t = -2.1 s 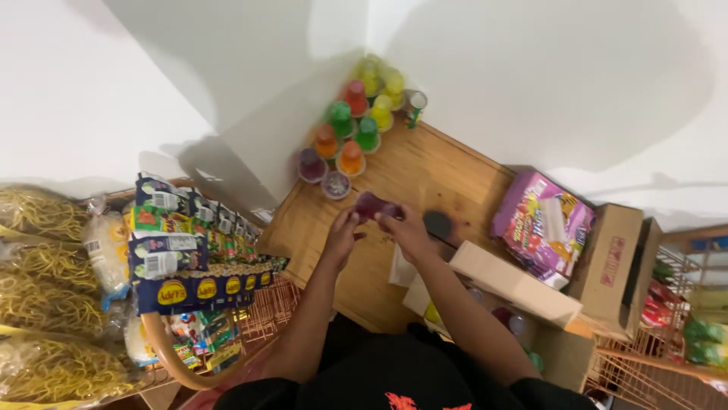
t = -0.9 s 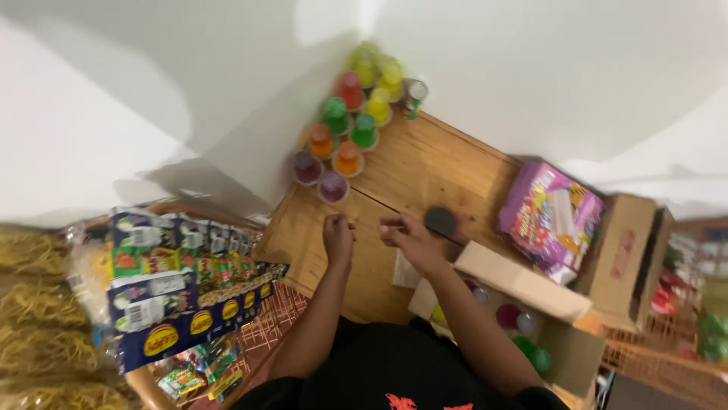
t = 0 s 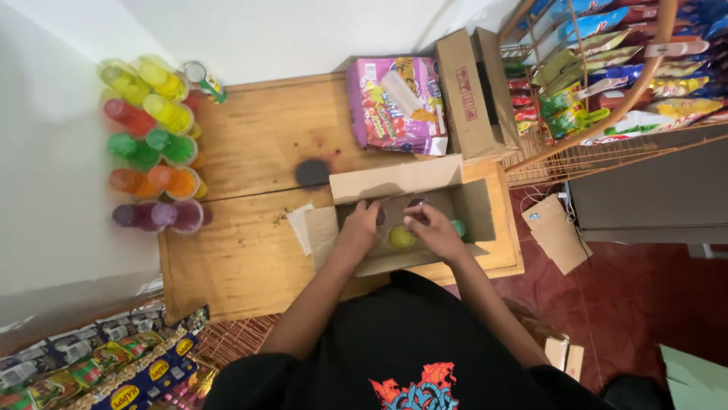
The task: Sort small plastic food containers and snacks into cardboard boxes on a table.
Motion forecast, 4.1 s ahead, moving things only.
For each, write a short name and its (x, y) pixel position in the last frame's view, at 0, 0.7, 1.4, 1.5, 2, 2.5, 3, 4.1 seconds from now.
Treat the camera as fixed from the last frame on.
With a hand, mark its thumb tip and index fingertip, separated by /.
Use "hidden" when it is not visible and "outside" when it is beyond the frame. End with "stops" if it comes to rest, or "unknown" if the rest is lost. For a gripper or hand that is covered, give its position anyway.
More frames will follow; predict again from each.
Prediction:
purple jelly cup: (377, 215) (318, 203) (248, 146) (250, 134) (234, 96) (216, 106) stops
small green can with white lid: (205, 81) (205, 81) (205, 81) (205, 81) (214, 87) (228, 126) (220, 231) (134, 239)
left hand: (377, 225)/(380, 203) (315, 222)/(304, 203) (256, 160)/(248, 154) (252, 142)/(245, 143) (208, 83)/(176, 78) (212, 117)/(194, 115) (219, 233)/(194, 232) (148, 252)/(125, 258)
right hand: (408, 220)/(406, 214) (323, 209)/(326, 190) (247, 156)/(242, 126) (246, 145)/(242, 116) (235, 112)/(232, 79) (248, 121)/(235, 88) (225, 247)/(205, 228) (161, 256)/(144, 242)

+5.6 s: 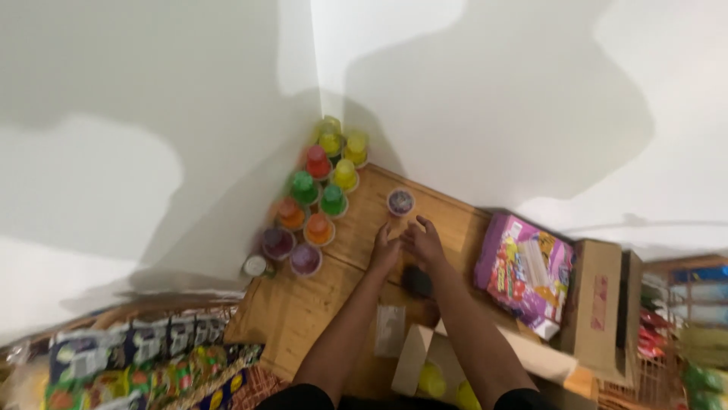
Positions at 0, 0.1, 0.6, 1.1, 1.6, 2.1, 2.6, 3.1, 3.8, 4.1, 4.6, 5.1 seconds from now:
purple jelly cup: (400, 203) (400, 203) (381, 172) (387, 164) stops
purple jelly cup: hidden hidden hidden hidden hidden (529, 400) (509, 388) (548, 404) (452, 337) (432, 293) (404, 233) (413, 197)
left hand: (399, 235)/(392, 217) (401, 232)/(393, 217) (384, 201)/(380, 184) (392, 200)/(391, 184) (497, 284)/(507, 253) (527, 387)/(536, 371) (491, 381)/(499, 375) (539, 405)/(544, 364) (452, 327)/(452, 317) (415, 292)/(418, 283) (393, 241)/(390, 234) (406, 214)/(403, 201)
right hand: (410, 221)/(414, 215) (407, 215)/(412, 212) (383, 181)/(384, 179) (387, 184)/(388, 178) (505, 268)/(506, 254) (543, 381)/(546, 379) (514, 400)/(518, 384) outside/(569, 393) (473, 338)/(454, 321) (449, 291)/(431, 286) (413, 235)/(406, 239) (423, 201)/(416, 200)

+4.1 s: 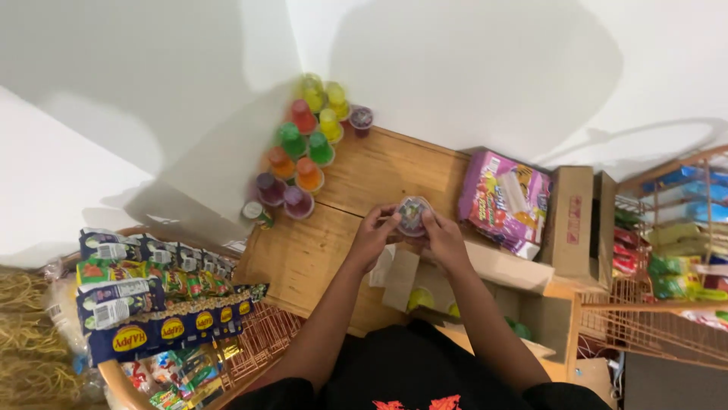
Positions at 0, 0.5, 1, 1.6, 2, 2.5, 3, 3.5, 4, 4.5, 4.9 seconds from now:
purple jelly cup: (413, 215) (388, 178) (396, 150) (390, 132) (388, 123) stops
yellow jelly cup: (421, 300) (421, 300) (421, 300) (421, 300) (421, 300) (421, 300) (427, 302) (434, 304) (441, 307) (414, 276) (398, 249)
left hand: (397, 215)/(400, 209) (378, 184)/(375, 179) (391, 164)/(387, 153) (381, 151)/(370, 138) (409, 187)/(406, 175) (457, 260)/(466, 250) (459, 331)/(469, 310) (465, 329)/(458, 302) (434, 304)/(438, 294) (408, 280)/(411, 262) (387, 252)/(388, 237)
right hand: (428, 211)/(413, 212) (396, 176)/(390, 181) (404, 148)/(398, 149) (396, 130)/(392, 128) (428, 169)/(425, 165) (476, 262)/(468, 248) (482, 317)/(482, 309) (490, 335)/(492, 327) (469, 317)/(470, 311) (436, 278)/(434, 266) (405, 261)/(407, 245)

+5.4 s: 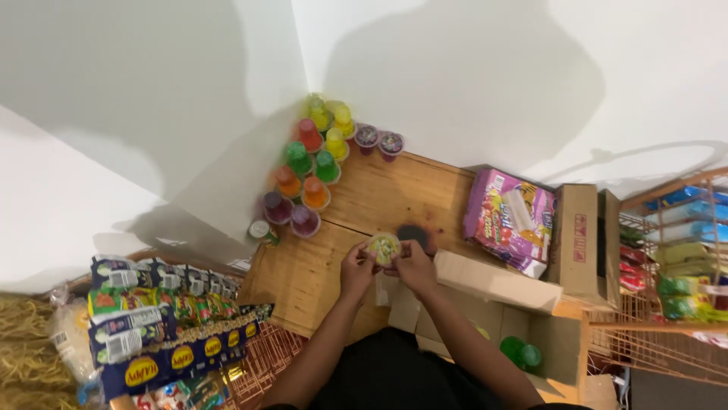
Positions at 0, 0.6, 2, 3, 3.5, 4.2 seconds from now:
yellow jelly cup: (383, 249) (374, 190) (366, 156) stops
yellow jelly cup: hidden hidden hidden hidden (513, 330) (423, 261)
left hand: (375, 252)/(372, 243) (372, 210)/(362, 198) (407, 219)/(404, 202) (492, 358)/(497, 338) (508, 318)/(511, 311) (415, 242)/(403, 240)
right hand: (394, 254)/(395, 245) (380, 192)/(384, 189) (405, 207)/(403, 202) (523, 362)/(529, 344) (532, 332)/(532, 315) (439, 256)/(433, 247)

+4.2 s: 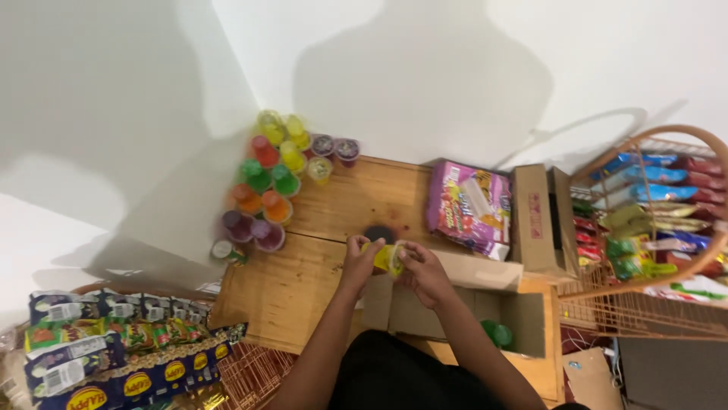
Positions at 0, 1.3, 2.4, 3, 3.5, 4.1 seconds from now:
yellow jelly cup: (390, 259) (354, 172) (350, 164) stops
clear packet of straws: (477, 199) (477, 199) (477, 199) (482, 201) (465, 263) (445, 303)
left hand: (380, 240)/(369, 241) (352, 187)/(339, 165) (348, 191)/(338, 179) (426, 227)/(424, 215) (467, 266)/(462, 255) (465, 283)/(462, 279)
right hand: (403, 251)/(398, 243) (363, 172)/(364, 173) (366, 175)/(368, 178) (488, 205)/(494, 197) (490, 268)/(488, 265) (500, 306)/(501, 290)

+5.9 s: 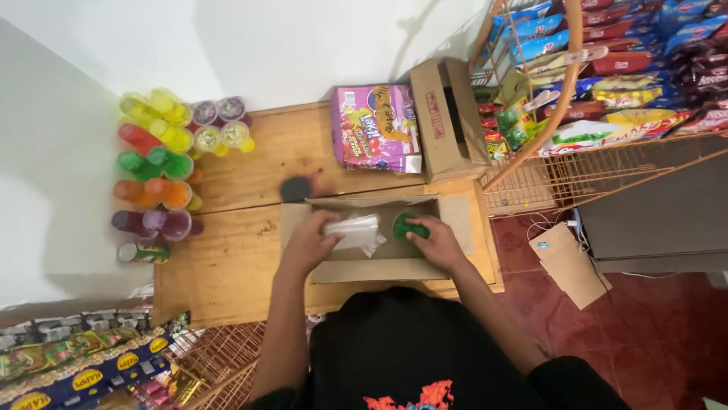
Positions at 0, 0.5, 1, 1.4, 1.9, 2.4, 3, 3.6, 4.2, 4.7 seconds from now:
green jelly cup: (409, 228) (413, 224) (360, 237) (294, 234) (225, 204) (216, 176) (199, 167) (206, 161) stops
clear packet of straws: (351, 229) (370, 233) hidden hidden hidden hidden hidden hidden (385, 220) (385, 220)
open cardboard box: (378, 233) (378, 233) (378, 233) (378, 233) (378, 233) (378, 233) (378, 233) (378, 233) (378, 208) (400, 207)
left hand: (341, 236)/(335, 217) (372, 241)/(367, 223) (367, 256)/(352, 211) (299, 251)/(278, 201) (230, 215)/(212, 204) (218, 190)/(211, 184) (213, 187)/(205, 183) (277, 222)/(277, 220) (314, 215)/(312, 207) (336, 221)/(332, 207)
right hand: (410, 236)/(410, 221) (420, 227)/(416, 216) (380, 224)/(368, 223) (309, 236)/(307, 228) (229, 205)/(227, 199) (218, 180)/(216, 174) (196, 168)/(202, 163) (275, 176)/(275, 174) (376, 206)/(383, 174) (414, 232)/(402, 172)

